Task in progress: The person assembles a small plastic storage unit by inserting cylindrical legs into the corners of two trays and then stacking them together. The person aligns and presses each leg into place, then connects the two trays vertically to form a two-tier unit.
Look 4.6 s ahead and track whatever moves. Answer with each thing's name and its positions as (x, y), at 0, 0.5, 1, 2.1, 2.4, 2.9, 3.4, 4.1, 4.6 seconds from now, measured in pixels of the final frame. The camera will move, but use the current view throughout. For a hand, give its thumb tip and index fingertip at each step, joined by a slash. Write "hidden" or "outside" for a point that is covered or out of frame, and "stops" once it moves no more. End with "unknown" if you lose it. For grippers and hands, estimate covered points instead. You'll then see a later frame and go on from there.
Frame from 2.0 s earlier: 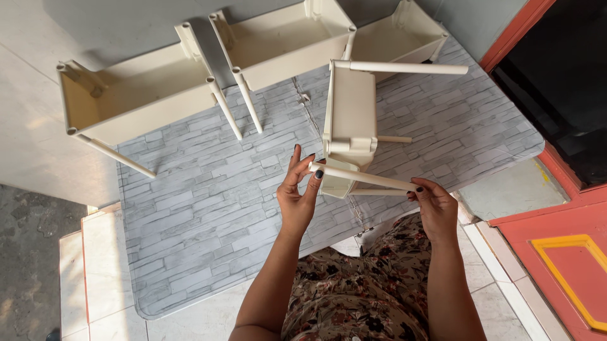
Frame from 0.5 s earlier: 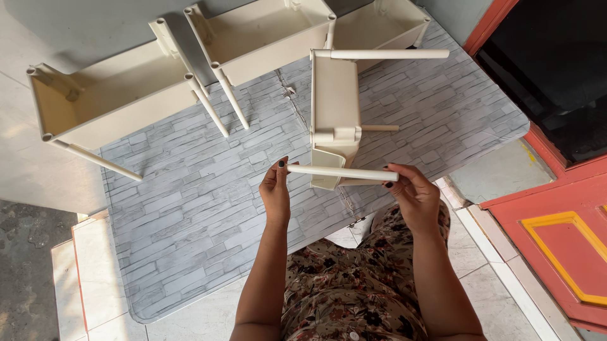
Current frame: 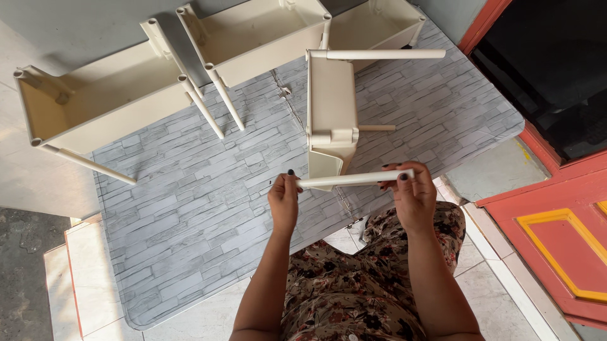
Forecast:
cream cylindrical plastic leg: (355, 178) (394, 160) (388, 142) (399, 150) (394, 151) (393, 144) (385, 152) (384, 147) (386, 152)
left hand: (290, 175)/(300, 183) (317, 177)/(326, 184) (329, 164)/(301, 143) (338, 157)/(337, 145) (337, 158)/(334, 147) (302, 118)/(307, 118) (308, 115)/(316, 142) (310, 119)/(317, 135) (313, 119)/(320, 140)
right hand: (401, 177)/(399, 168) (392, 164)/(402, 137) (392, 155)/(389, 133) (401, 159)/(377, 142) (391, 158)/(375, 141) (415, 148)/(405, 137) (409, 159)/(395, 145) (409, 149)/(393, 138) (405, 157)/(389, 147)

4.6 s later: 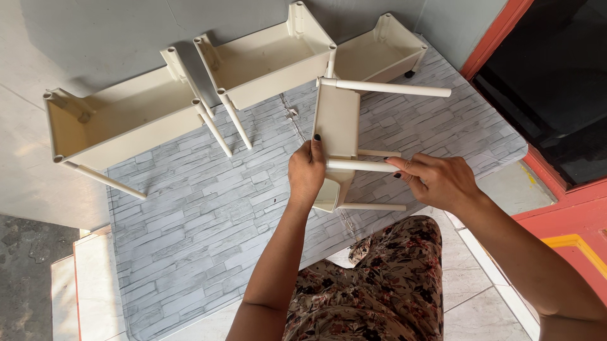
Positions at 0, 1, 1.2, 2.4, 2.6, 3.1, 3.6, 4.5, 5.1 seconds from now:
cream plastic tray with capped corners: (337, 142) (416, 94) (414, 99) (400, 109) (398, 107) (397, 111) (394, 112) (388, 121) (381, 119)
cream cylindrical plastic leg: (387, 168) (378, 158) (367, 173) (336, 156) (334, 152) (332, 154) (328, 151) (314, 137) (310, 137)
left hand: (316, 136)/(323, 156) (392, 123)/(388, 119) (379, 128)/(376, 120) (338, 160)/(324, 124) (340, 160)/(333, 142) (334, 157)/(330, 150) (327, 156)/(317, 139) (321, 182)/(324, 168) (345, 197)/(342, 189)
right hand: (405, 173)/(390, 163) (383, 182)/(383, 160) (386, 185)/(385, 165) (401, 188)/(424, 168) (394, 188)/(404, 177) (395, 189)/(398, 181) (383, 194)/(386, 185) (389, 187)/(385, 179) (441, 154)/(450, 133)

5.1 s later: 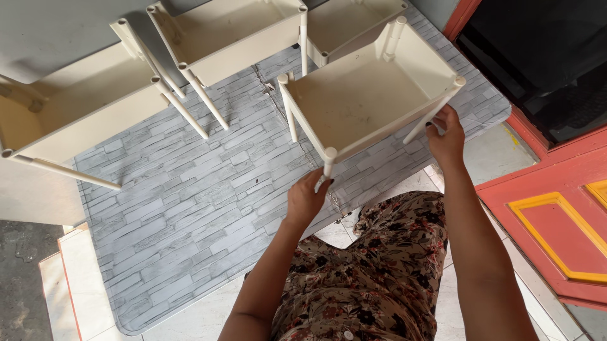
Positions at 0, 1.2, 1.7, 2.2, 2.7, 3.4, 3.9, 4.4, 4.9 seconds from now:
cream plastic tray with capped corners: (365, 93) (336, 106) (336, 103) (363, 94) (342, 92) stops
left hand: (331, 180)/(327, 172) (278, 173)/(276, 166) (287, 171)/(254, 153) (300, 130)/(275, 106) (292, 122)/(270, 101) (362, 183)/(358, 167) (363, 182)/(360, 174) (342, 171)/(330, 157) (358, 150)/(352, 139)
right hand: (429, 128)/(438, 105) (393, 152)/(394, 145) (393, 154)/(394, 146) (405, 161)/(407, 150) (369, 173)/(370, 168) (414, 128)/(418, 111) (404, 123)/(404, 116) (400, 165)/(395, 161) (365, 181)/(367, 173)

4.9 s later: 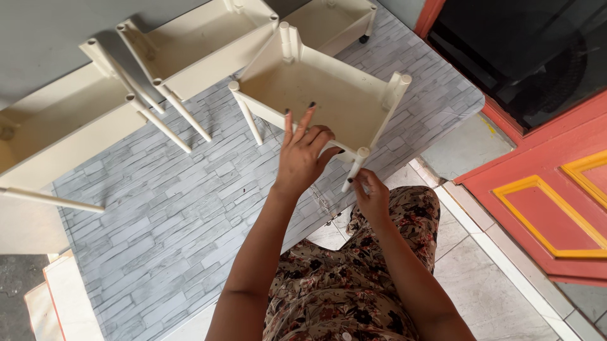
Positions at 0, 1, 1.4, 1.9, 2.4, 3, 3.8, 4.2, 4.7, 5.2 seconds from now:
cream plastic tray with capped corners: (318, 97) (292, 110) (291, 115) (328, 83) (331, 108) (331, 108) (341, 105) (341, 106) (336, 109) (345, 114)
cream cylindrical plastic leg: hidden hidden hidden hidden (371, 114) (373, 118) (380, 118) (381, 120) (379, 120) (387, 119)
left hand: (340, 149)/(333, 139) (352, 151)/(348, 148) (345, 158)/(343, 158) (345, 138)/(342, 136) (332, 152)/(332, 142) (313, 123)/(331, 133) (335, 130)/(338, 140) (338, 132)/(340, 134) (330, 134)/(332, 145) (336, 142)/(344, 141)
right hand: (351, 180)/(353, 172) (340, 171)/(348, 164) (343, 167)/(348, 177) (381, 143)/(397, 132) (368, 147)/(367, 137) (375, 152)/(375, 132) (381, 149)/(405, 145) (382, 152)/(405, 149) (378, 152)/(387, 143) (389, 157)/(389, 148)

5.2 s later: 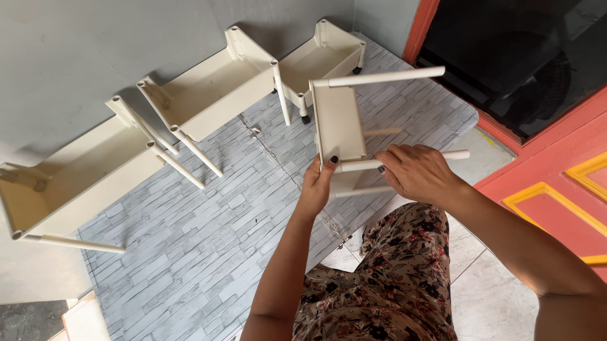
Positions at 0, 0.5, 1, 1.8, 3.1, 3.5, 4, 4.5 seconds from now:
cream plastic tray with capped corners: (339, 133) (338, 131) (331, 135) (330, 137) (330, 138) (327, 142) (334, 127) (349, 106)
cream cylindrical plastic leg: (379, 133) (374, 71) (369, 72) (368, 78) (368, 79) (365, 84) (375, 67) hidden
left hand: (334, 160)/(341, 158) (335, 185)/(333, 168) (323, 197)/(324, 189) (303, 163)/(316, 159) (311, 152)/(327, 172) (302, 155)/(324, 169) (289, 170)/(314, 169) (299, 166)/(307, 148)
right hand: (386, 168)/(385, 159) (375, 188)/(368, 180) (364, 201)/(356, 195) (368, 193)/(370, 186) (357, 189)/(370, 182) (355, 188)/(356, 180) (375, 152)/(376, 149) (424, 117)/(420, 123)

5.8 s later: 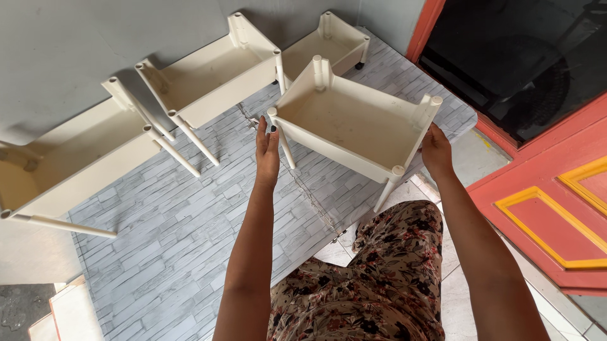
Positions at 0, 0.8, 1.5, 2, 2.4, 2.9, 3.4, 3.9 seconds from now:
cream plastic tray with capped corners: (353, 123) (343, 125) (199, 184) (130, 228) (125, 225) stops
left hand: (275, 131)/(263, 120) (269, 135)/(265, 121) (123, 254)/(116, 241) (49, 314)/(44, 302) (79, 288)/(33, 297) (291, 219)/(251, 188) (304, 176)/(277, 161) (315, 197)/(287, 161)
right hand: (426, 130)/(422, 122) (411, 165)/(414, 140) (291, 177)/(283, 152) (225, 209)/(214, 187) (238, 204)/(232, 177) (307, 161)/(307, 138) (333, 137)/(329, 132) (316, 97)/(321, 101)

